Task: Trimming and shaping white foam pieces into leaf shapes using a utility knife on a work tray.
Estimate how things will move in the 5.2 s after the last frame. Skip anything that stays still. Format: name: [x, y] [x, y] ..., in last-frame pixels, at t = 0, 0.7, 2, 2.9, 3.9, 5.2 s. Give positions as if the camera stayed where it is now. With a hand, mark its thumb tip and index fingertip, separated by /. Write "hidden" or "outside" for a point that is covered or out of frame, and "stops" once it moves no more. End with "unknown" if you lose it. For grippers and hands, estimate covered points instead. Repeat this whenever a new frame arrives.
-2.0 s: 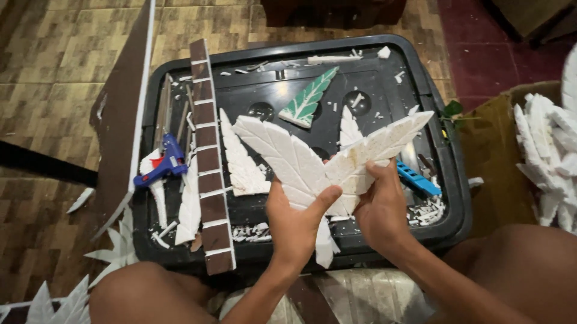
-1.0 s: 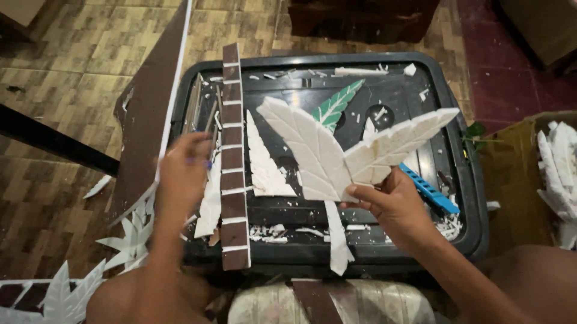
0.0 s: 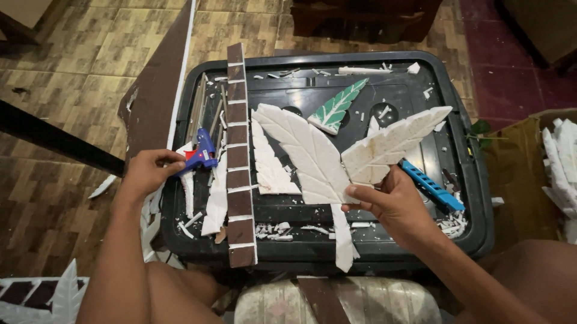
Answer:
brown foam strip with white lines: [238, 156] [238, 156] [244, 154] [249, 149] stops
long jagged white foam offcut: [217, 198] [217, 198] [227, 200] [232, 199] stops
left hand: [179, 168]/[179, 161] [297, 197]/[300, 184] [222, 186]/[197, 147] [226, 184]/[217, 156] [222, 182]/[220, 155] [222, 180]/[228, 147]

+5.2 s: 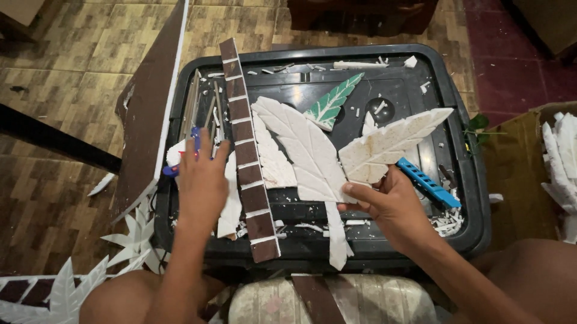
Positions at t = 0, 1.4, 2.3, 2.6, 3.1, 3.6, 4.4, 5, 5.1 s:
large curved white foam leaf: [302, 149] [313, 141] [315, 144] [321, 139] [323, 136] [314, 143] [310, 140] [303, 139] [303, 137]
large stained white foam leaf: [391, 145] [408, 143] [406, 143] [410, 142] [409, 145] [398, 145] [395, 147] [397, 143] [400, 143]
left hand: [219, 177]/[225, 143] [340, 186]/[332, 187] [343, 184]/[332, 192] [339, 187]/[332, 183] [341, 187]/[335, 180] [343, 189]/[333, 176] [344, 187]/[331, 171] [361, 182]/[335, 175] [360, 181]/[334, 174]
right hand: [346, 191]/[355, 166] [364, 184]/[367, 165] [361, 181]/[366, 168] [372, 185]/[364, 180] [373, 182]/[361, 186] [362, 189]/[368, 217] [360, 191]/[349, 190] [358, 186]/[348, 181] [360, 186]/[352, 182]

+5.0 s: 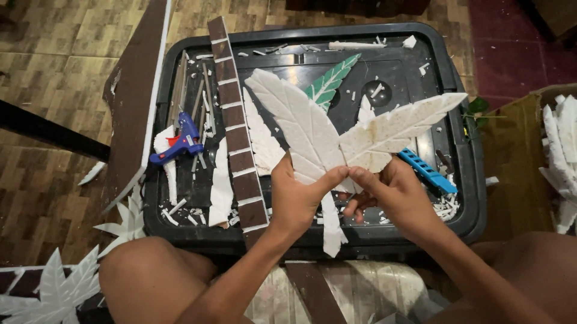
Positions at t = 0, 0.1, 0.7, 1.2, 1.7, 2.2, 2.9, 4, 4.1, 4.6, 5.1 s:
large curved white foam leaf: [299, 126] [299, 124] [304, 122] [300, 127] [301, 126] [292, 131] [202, 98] [176, 103] [189, 105] [228, 117] [232, 117]
large stained white foam leaf: [397, 128] [399, 128] [392, 128] [389, 129] [391, 127] [386, 129] [300, 84] [271, 77] [281, 81] [318, 84] [321, 87]
small white foam leaf: [365, 110] [365, 110] [365, 110] [365, 110] [365, 110] [365, 110] [365, 110] [366, 117] [367, 125] [360, 128] [373, 128]
left hand: [359, 169]/[332, 162] [358, 168]/[331, 161] [339, 169]/[332, 154] [337, 168]/[331, 157] [342, 167]/[333, 158] [348, 163]/[326, 152] [281, 122]/[243, 112] [254, 121]/[214, 109] [263, 124]/[226, 112] [295, 132]/[251, 118] [298, 134]/[257, 118]
right hand: [356, 174]/[346, 169] [358, 174]/[349, 170] [355, 175]/[344, 175] [350, 178]/[341, 179] [353, 177]/[344, 180] [354, 195]/[347, 180] [383, 176]/[394, 183] [366, 138]/[376, 121] [371, 130]/[376, 112] [370, 132]/[370, 115] [378, 138]/[383, 118]

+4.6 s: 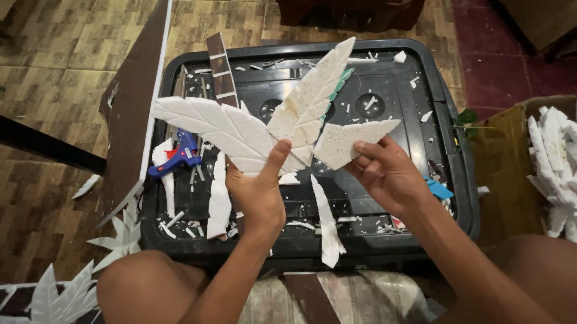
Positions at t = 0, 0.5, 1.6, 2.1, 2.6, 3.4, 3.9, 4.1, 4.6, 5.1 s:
large curved white foam leaf: [222, 131] [227, 131] [239, 136] [236, 135] [229, 131] [233, 130] [235, 131] [233, 132] [233, 133] [240, 130]
large stained white foam leaf: [309, 99] [312, 102] [326, 111] [322, 104] [322, 96] [328, 104] [333, 107] stops
small white foam leaf: [350, 142] [362, 143] [384, 148] [373, 148] [367, 147] [364, 152] [352, 155] stops
left hand: [287, 144]/[245, 131] [290, 147]/[250, 131] [311, 155]/[285, 151] [308, 153]/[278, 145] [306, 154]/[255, 135] [306, 155]/[277, 138] [299, 153]/[285, 145] stops
right hand: [360, 145]/[361, 127] [368, 150]/[372, 131] [400, 132]/[378, 118] [384, 148]/[380, 127] [379, 150]/[377, 137] [376, 154]/[370, 144] [373, 154]/[366, 156] [375, 153]/[372, 157] [371, 154]/[370, 157] [372, 155]/[364, 157]

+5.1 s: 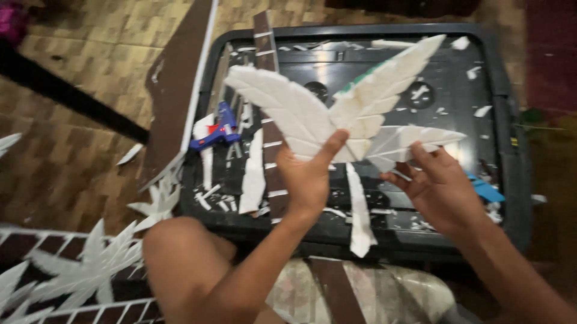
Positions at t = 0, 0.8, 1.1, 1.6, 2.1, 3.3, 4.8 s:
large curved white foam leaf: [286, 107] [285, 141] [297, 145] stops
large stained white foam leaf: [379, 95] [339, 128] stops
small white foam leaf: [406, 144] [410, 155] [392, 163] [341, 132] [410, 170] [417, 172] [417, 173]
blue utility knife: [484, 189] [484, 189] [484, 189] [449, 159] [500, 174] [454, 179] [450, 179]
left hand: [339, 137]/[325, 128] [315, 138]/[290, 147] [380, 154]/[365, 142] [324, 129]/[321, 125] [392, 150]/[416, 142] [412, 173]/[419, 156] [406, 181]/[419, 163]
right hand: [418, 146]/[408, 148] [417, 151]/[416, 156] [401, 163]/[399, 165] [447, 179]/[456, 156] [507, 193]/[496, 184] [452, 198]/[443, 168] [448, 198]/[444, 169]

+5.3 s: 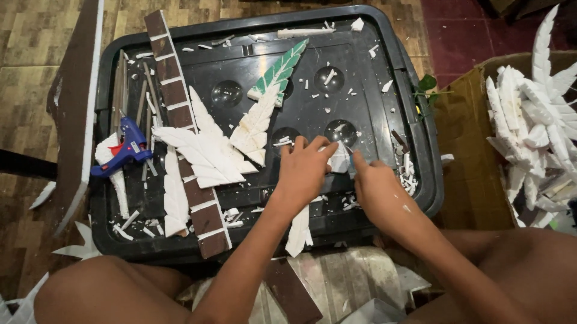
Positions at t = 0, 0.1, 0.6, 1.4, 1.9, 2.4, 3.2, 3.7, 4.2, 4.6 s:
small white foam leaf: [336, 159] [337, 159] [344, 162] [345, 168] stops
blue utility knife: hidden hidden hidden [370, 179] [361, 172] [356, 172] [361, 176] [361, 180] [363, 186] [366, 189]
left hand: [326, 170]/[335, 148] [327, 170]/[335, 148] [331, 177]/[338, 154] [336, 182]/[343, 161] [341, 184]/[343, 162] [341, 183]/[340, 160] [342, 184]/[340, 160] [342, 183]/[338, 160] [336, 181]/[337, 155] [335, 181]/[337, 156]
right hand: [359, 179]/[356, 152] [365, 191]/[354, 162] [367, 191]/[358, 162] [371, 187]/[366, 171] [365, 191]/[364, 169] [363, 192]/[361, 166] [371, 205]/[367, 171] [381, 223]/[369, 178] [375, 213]/[376, 185] [381, 219]/[379, 186]

